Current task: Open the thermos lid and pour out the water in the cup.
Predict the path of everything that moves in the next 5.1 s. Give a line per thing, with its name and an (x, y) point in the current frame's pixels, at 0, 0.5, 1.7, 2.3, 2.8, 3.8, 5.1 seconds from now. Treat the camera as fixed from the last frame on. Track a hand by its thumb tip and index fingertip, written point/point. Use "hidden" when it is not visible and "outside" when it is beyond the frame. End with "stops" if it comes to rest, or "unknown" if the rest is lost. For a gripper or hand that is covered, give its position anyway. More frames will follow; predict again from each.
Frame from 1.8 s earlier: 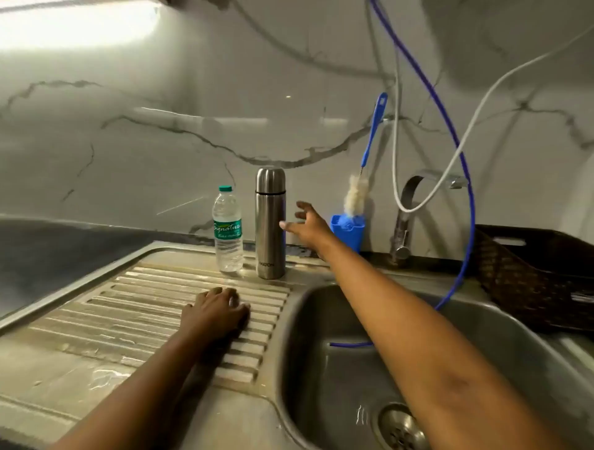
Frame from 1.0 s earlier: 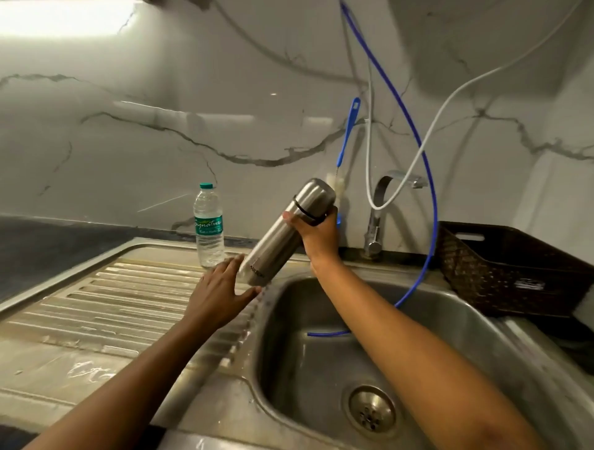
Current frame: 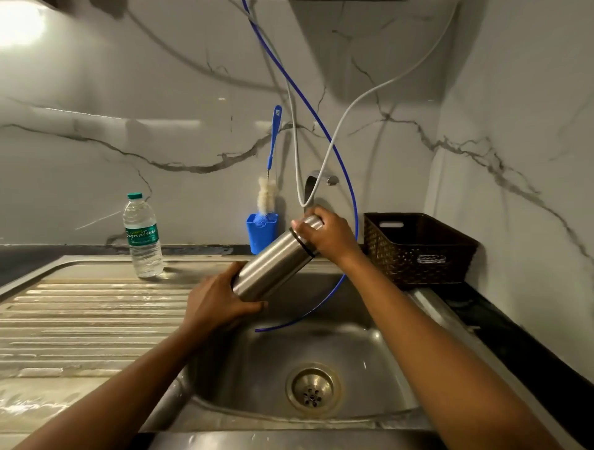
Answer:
stainless steel thermos body: (265, 272) (271, 280) (267, 274) (127, 258) (81, 264) (253, 268) (249, 276)
steel thermos cup lid: (311, 230) (319, 243) (321, 216) (235, 263) (171, 292) stops
black thermos stopper: hidden hidden (304, 229) (134, 179) (78, 183) hidden (291, 223)
left hand: (267, 301)/(249, 260) (275, 310)/(259, 270) (270, 307)/(251, 271) (155, 280)/(125, 257) (104, 278)/(71, 263) (257, 297)/(236, 255) (250, 310)/(230, 268)
right hand: (293, 220)/(302, 220) (296, 226)/(319, 234) (312, 224)/(315, 206) (229, 275)/(240, 247) (165, 305)/(177, 269) (281, 199)/(305, 217) (279, 227)/(276, 221)

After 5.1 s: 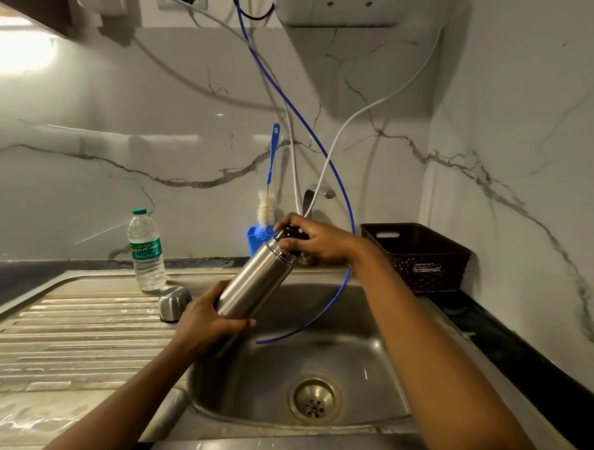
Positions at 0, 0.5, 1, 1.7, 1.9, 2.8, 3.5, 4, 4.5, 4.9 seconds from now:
stainless steel thermos body: (251, 288) (253, 289) (251, 290) (175, 257) (119, 267) (54, 274) (251, 265) (299, 282) (309, 336) (311, 345)
black thermos stopper: (291, 236) (295, 239) (293, 235) (290, 237) (269, 257) (156, 322) stops
left hand: (253, 320)/(232, 280) (256, 324)/(238, 282) (256, 323)/(237, 284) (199, 284)/(172, 260) (147, 295)/(119, 269) (81, 298)/(51, 277) (272, 297)/(249, 260) (235, 333)/(237, 305) (216, 342)/(219, 306) (215, 343)/(219, 308)
right hand: (280, 240)/(276, 234) (283, 249)/(278, 238) (275, 239)/(280, 230) (279, 236)/(290, 213) (257, 268)/(264, 242) (165, 319)/(178, 286) (233, 247)/(258, 222) (280, 259)/(300, 238) (279, 332)/(293, 288) (283, 354)/(282, 309)

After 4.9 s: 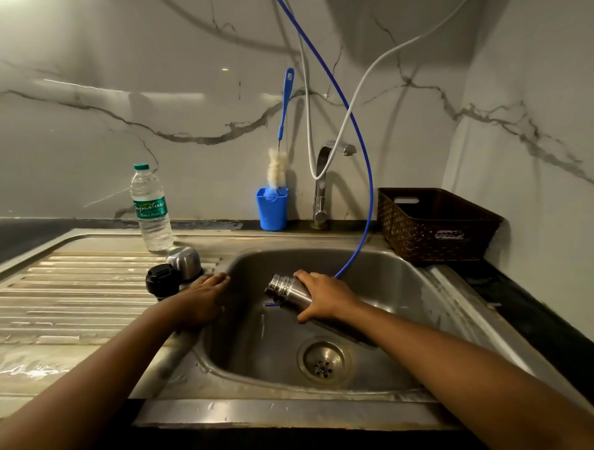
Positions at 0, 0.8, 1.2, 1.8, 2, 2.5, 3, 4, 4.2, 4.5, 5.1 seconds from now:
stainless steel thermos body: (323, 310) (320, 311) (323, 310) (331, 304) (332, 302) (333, 296) (339, 274) (331, 258) (334, 265) (339, 277) (256, 245)
left hand: (224, 304)/(228, 269) (223, 305)/(229, 269) (223, 303)/(229, 269) (223, 305)/(229, 269) (224, 304)/(229, 269) (224, 305)/(230, 270) (223, 304)/(230, 269) (226, 305)/(229, 271) (226, 306)/(228, 271) (229, 304)/(229, 269) (276, 269)/(242, 226)
right hand: (295, 318)/(293, 272) (297, 319)/(286, 274) (299, 319)/(288, 275) (305, 321)/(288, 276) (307, 320)/(290, 276) (310, 315)/(288, 273) (315, 286)/(286, 264) (308, 277)/(279, 243) (315, 287)/(282, 259) (301, 293)/(295, 247) (247, 203)/(269, 196)

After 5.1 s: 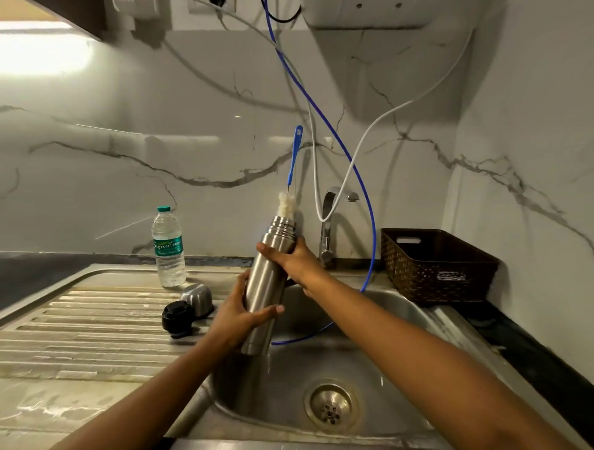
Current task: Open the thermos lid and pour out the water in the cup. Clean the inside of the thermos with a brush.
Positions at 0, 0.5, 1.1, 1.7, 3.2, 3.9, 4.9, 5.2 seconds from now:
stainless steel thermos body: (266, 285) (241, 277) (233, 274) (230, 272) (238, 274) (263, 288) (269, 291) (273, 297)
blue and white bottle brush: (289, 188) (289, 188) (298, 181) (294, 180) (349, 162) (365, 141) (340, 213) (316, 254)
left hand: (286, 309)/(254, 267) (258, 288)/(234, 267) (251, 285)/(224, 264) (249, 282)/(220, 264) (260, 291)/(228, 258) (273, 321)/(253, 264) (274, 321)/(264, 274) (280, 323)/(271, 276)
right hand: (260, 246)/(280, 238) (285, 197)/(271, 188) (290, 189)/(285, 183) (294, 179)/(291, 177) (352, 152)/(353, 151) (367, 143)/(364, 146) (345, 202)/(365, 198) (326, 228)/(335, 233)

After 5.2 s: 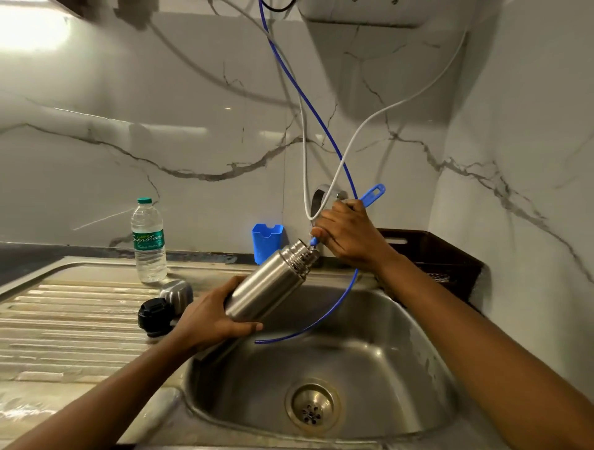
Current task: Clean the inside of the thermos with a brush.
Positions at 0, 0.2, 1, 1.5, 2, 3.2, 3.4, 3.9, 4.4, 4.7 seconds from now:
blue and white bottle brush: (303, 252) (320, 240) (357, 202) (357, 195) (353, 202) (354, 205) (324, 235) (362, 201) (367, 199) (302, 257)
right hand: (314, 226)/(322, 232) (336, 213)/(346, 222) (382, 162)/(387, 185) (381, 156)/(385, 181) (377, 161)/(384, 187) (375, 163)/(382, 189) (341, 193)/(353, 215) (385, 158)/(392, 183) (390, 157)/(395, 184) (317, 215)/(334, 231)

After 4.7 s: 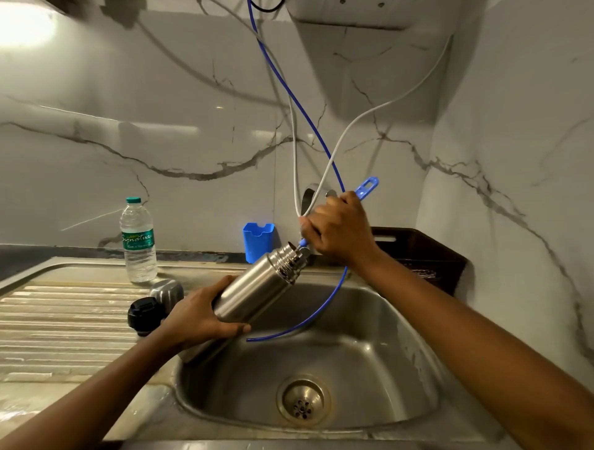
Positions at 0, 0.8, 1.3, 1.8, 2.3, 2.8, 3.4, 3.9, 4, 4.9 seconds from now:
stainless steel thermos body: (243, 298) (243, 292) (241, 293) (242, 296) (248, 299) (252, 297) (246, 294) (234, 296) (231, 294) (224, 282)
blue and white bottle brush: (291, 254) (361, 196) (358, 196) (344, 211) (296, 257) (311, 246) (309, 238) (290, 259) (294, 275) (287, 251)
left hand: (251, 328)/(245, 276) (252, 329)/(243, 271) (251, 329)/(242, 270) (249, 324)/(243, 273) (258, 334)/(251, 279) (258, 330)/(252, 276) (252, 327)/(246, 276) (237, 329)/(238, 273) (234, 320)/(237, 262) (232, 308)/(226, 251)
right hand: (305, 214)/(322, 229) (383, 153)/(391, 179) (378, 153)/(386, 179) (362, 170)/(374, 194) (310, 221)/(325, 237) (326, 203)/(339, 223) (321, 199)/(334, 218) (331, 234)/(345, 234) (336, 251)/(353, 261) (337, 239)/(336, 230)

